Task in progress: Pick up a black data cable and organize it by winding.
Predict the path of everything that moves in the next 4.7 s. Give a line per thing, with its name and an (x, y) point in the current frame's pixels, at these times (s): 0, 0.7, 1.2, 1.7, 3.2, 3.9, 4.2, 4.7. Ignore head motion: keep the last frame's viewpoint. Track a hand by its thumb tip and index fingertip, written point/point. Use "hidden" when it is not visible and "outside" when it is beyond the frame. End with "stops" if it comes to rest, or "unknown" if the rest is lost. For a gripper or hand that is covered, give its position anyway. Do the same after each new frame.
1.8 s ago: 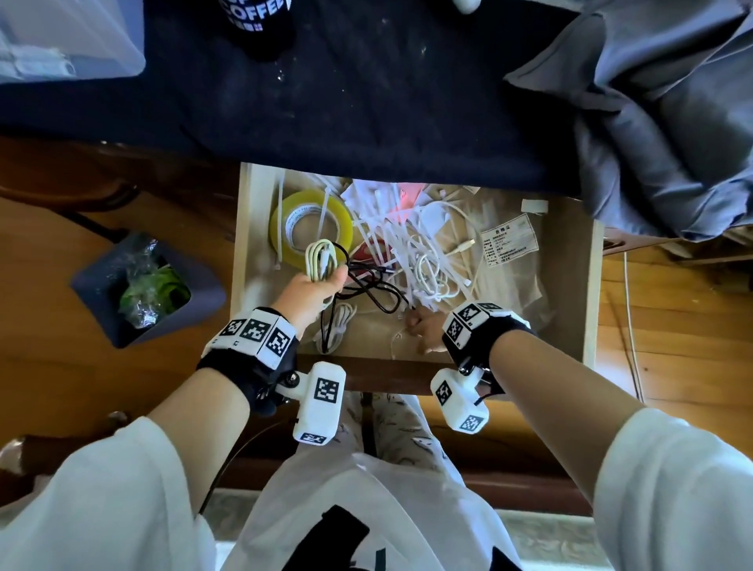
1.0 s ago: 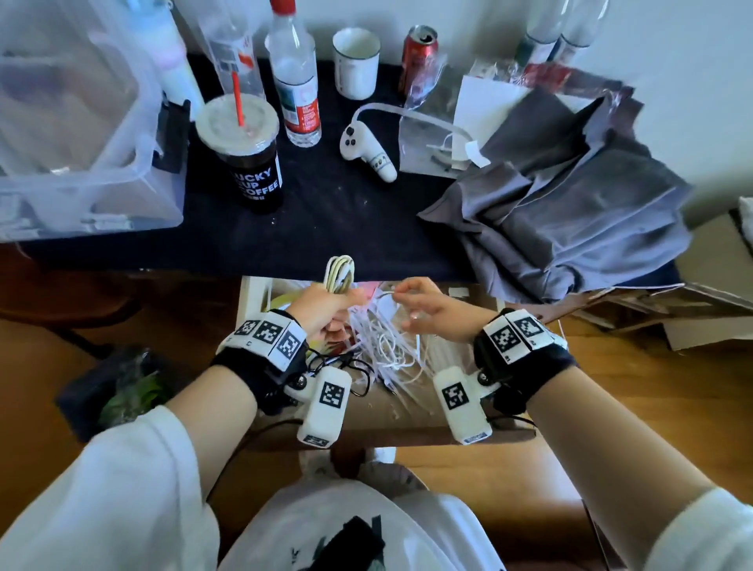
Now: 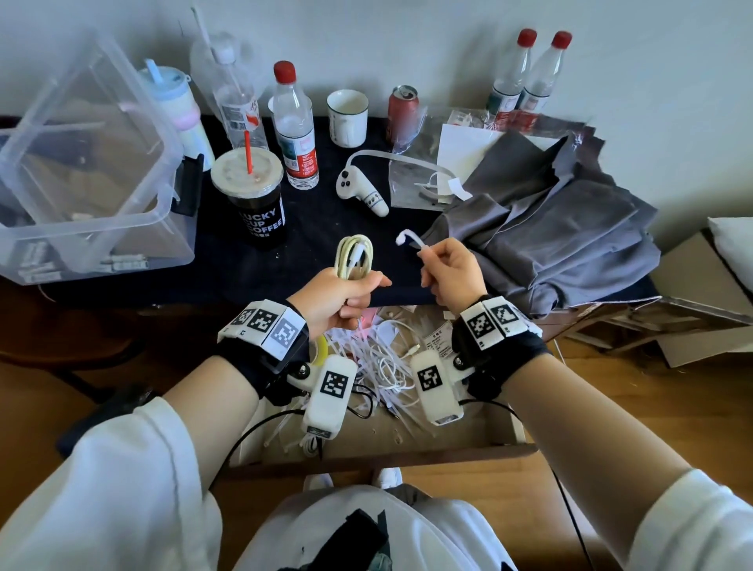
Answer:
coiled off-white cable: (353, 261) (364, 256) (332, 232) (349, 230) (364, 254) (345, 235) (342, 235) hidden
white zip tie: (411, 238) (361, 259) (375, 222) (336, 239) (342, 257) (335, 241) (329, 223) (367, 207)
left hand: (380, 275)/(389, 285) (388, 272)/(389, 280) (354, 251)/(361, 256) (365, 268)/(372, 271) (365, 292)/(377, 295) (355, 273)/(357, 269) (354, 269)/(364, 269) (367, 272)/(374, 258)
right hand: (422, 247)/(425, 260) (375, 275)/(390, 283) (377, 263)/(360, 227) (351, 245)/(370, 265) (355, 263)/(387, 279) (348, 242)/(375, 267) (340, 229)/(357, 243) (337, 238)/(335, 234)

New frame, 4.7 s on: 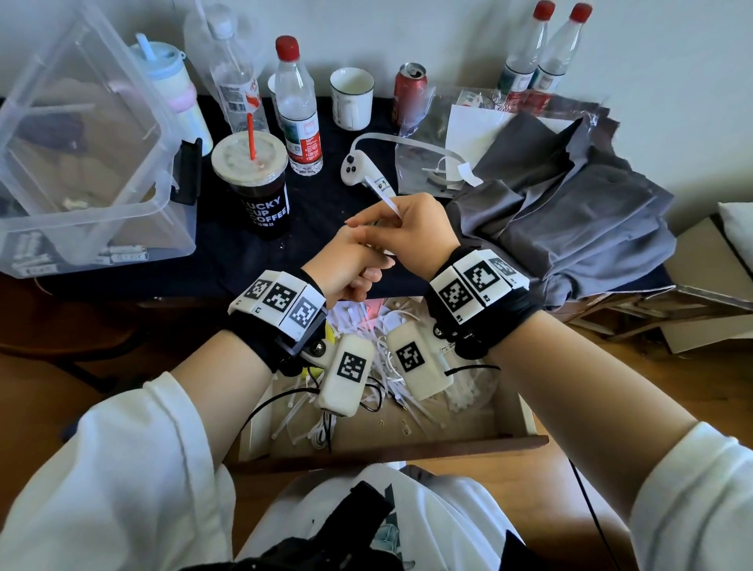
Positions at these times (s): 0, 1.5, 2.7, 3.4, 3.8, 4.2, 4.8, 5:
coiled off-white cable: hidden (358, 202) hidden (352, 205) (369, 235) (370, 238) (366, 255) (364, 262)
white zip tie: (382, 198) (343, 217) (336, 227) (378, 236) (383, 242) (388, 249) (398, 260) (389, 268)
left hand: (381, 265)/(389, 252) (369, 240)/(377, 243) (356, 257)/(360, 256) (382, 221)/(368, 233) (400, 239)/(398, 245) (402, 229)/(402, 254) (394, 244)/(393, 270) (370, 245)/(392, 272)
right hand: (349, 230)/(348, 226) (362, 214)/(379, 237) (333, 230)/(345, 241) (383, 236)/(386, 240) (390, 240)/(400, 259) (397, 235)/(424, 270) (403, 257)/(448, 277) (405, 268)/(432, 293)

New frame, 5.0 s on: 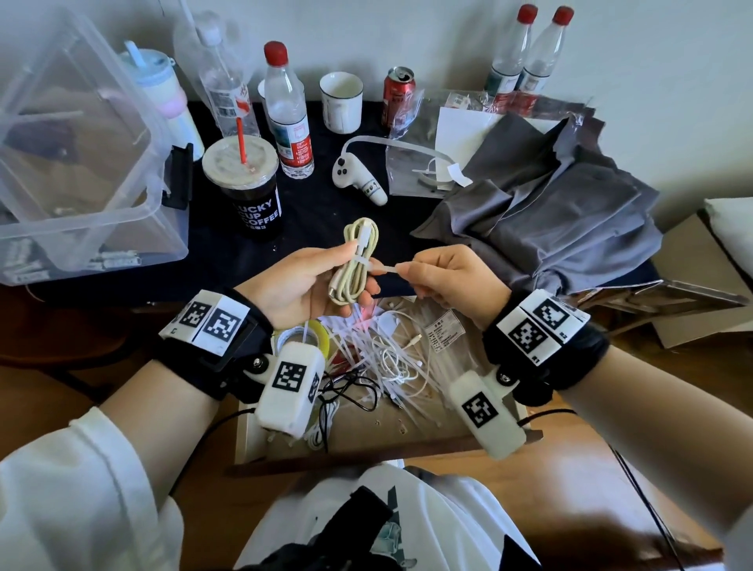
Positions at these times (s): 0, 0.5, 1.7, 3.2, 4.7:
coiled off-white cable: (354, 260) (350, 251) (375, 241) (390, 246) (395, 249)
white zip tie: (379, 266) (387, 256) (374, 236) (388, 245) (390, 243)
left hand: (359, 243)/(382, 270) (358, 256)/(364, 244) (368, 242)/(389, 243) (381, 256)/(389, 239) (384, 246)/(402, 253)
right hand: (395, 266)/(421, 290) (398, 237)/(380, 261) (399, 234)/(418, 251) (403, 251)/(412, 253) (402, 245)/(405, 215)

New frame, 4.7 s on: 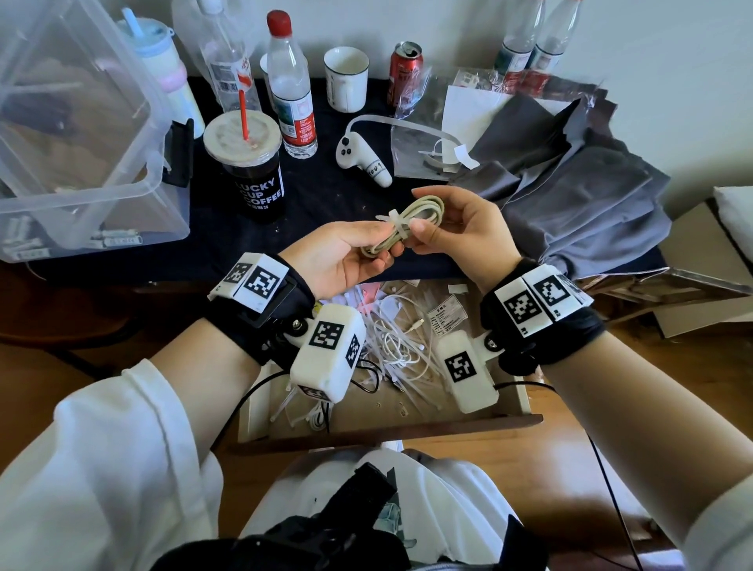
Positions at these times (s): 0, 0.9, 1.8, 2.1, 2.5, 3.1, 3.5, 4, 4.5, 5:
coiled off-white cable: (404, 225) (401, 260) (377, 328) (340, 392) (351, 394) (355, 404) (358, 412) stops
white zip tie: (397, 223) hidden (373, 328) (336, 386) (358, 393) hidden hidden hidden hidden hidden
black data cable: (367, 377) (367, 377) (367, 377) (367, 377) (367, 377) (361, 318) (384, 277) (392, 254) (402, 221) (384, 254)
left hand: (390, 226)/(409, 233) (392, 266)/(407, 245) (360, 337)/(366, 329) (323, 397)/(327, 393) (340, 412)/(351, 395) (353, 346)/(339, 311) (358, 283)/(349, 264) (353, 246)/(352, 222) (361, 210)/(365, 193) (314, 243)/(316, 238)
right hand: (408, 224)/(412, 194) (392, 243)/(405, 239) (387, 330)/(387, 319) (408, 354)/(408, 350) (377, 390)/(363, 379) (384, 297)/(393, 306) (454, 194)/(467, 216) (489, 185)/(494, 210) (456, 208)/(465, 235) (520, 187)/(521, 209)

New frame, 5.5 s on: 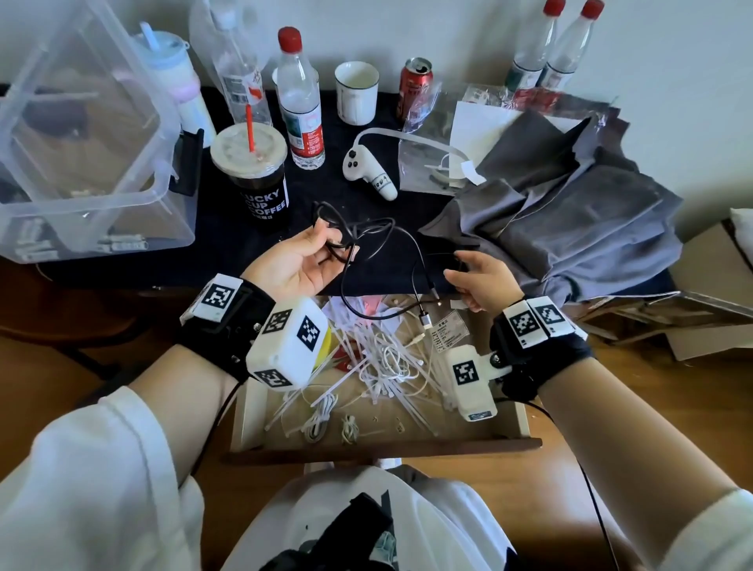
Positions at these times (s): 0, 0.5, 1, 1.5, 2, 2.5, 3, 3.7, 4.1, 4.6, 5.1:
black data cable: (372, 247) (373, 244) (387, 236) (394, 230) (405, 235) (413, 283) (387, 287) (399, 242) (398, 220) (387, 227) (407, 225)
left hand: (322, 225)/(337, 229) (356, 212)/(359, 195) (370, 215)/(367, 180) (369, 222)/(356, 169) (387, 240)/(395, 221) (398, 291)/(411, 272) (372, 283)/(381, 274) (375, 234)/(400, 231) (317, 212)/(318, 215) (336, 208)/(332, 210) (366, 196)/(405, 212)
right hand: (445, 270)/(449, 253) (443, 227)/(430, 252) (455, 232)/(466, 238) (434, 260)/(434, 247) (425, 256)/(428, 239) (411, 240)/(419, 256) (491, 178)/(478, 196) (395, 271)/(392, 254) (501, 234)/(489, 241) (450, 237)/(469, 216) (433, 222)/(432, 246)

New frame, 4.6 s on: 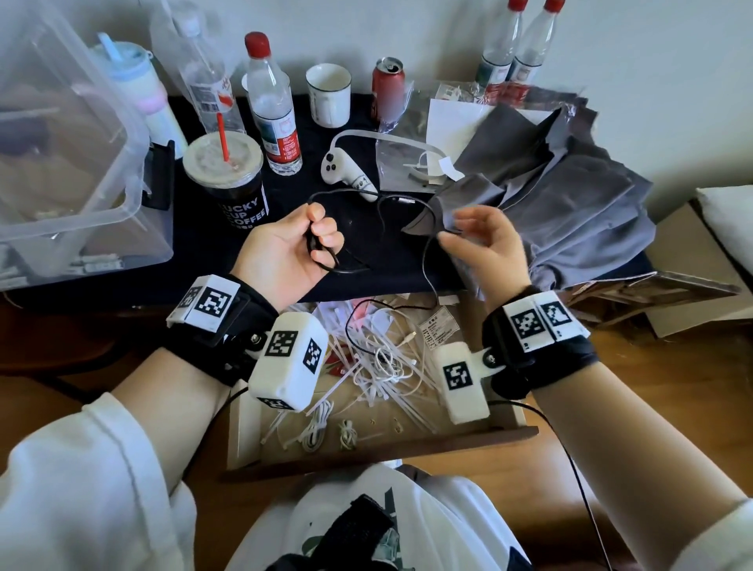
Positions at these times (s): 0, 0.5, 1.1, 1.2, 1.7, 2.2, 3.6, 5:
black data cable: (371, 230) (391, 227) (399, 244) (402, 248) (423, 251) (444, 265) (401, 300) (407, 298)
left hand: (318, 214)/(314, 216) (347, 200)/(388, 214) (349, 217)/(369, 204) (344, 213)/(357, 212) (324, 213)/(333, 241) (303, 239)/(310, 253) (375, 287)/(388, 275) (339, 300)/(328, 280)
right hand: (435, 235)/(451, 213) (416, 221)/(417, 245) (433, 227)/(433, 247) (430, 231)/(432, 250) (464, 240)/(465, 255) (474, 248)/(473, 263) (445, 231)/(447, 245) (457, 215)/(440, 224)

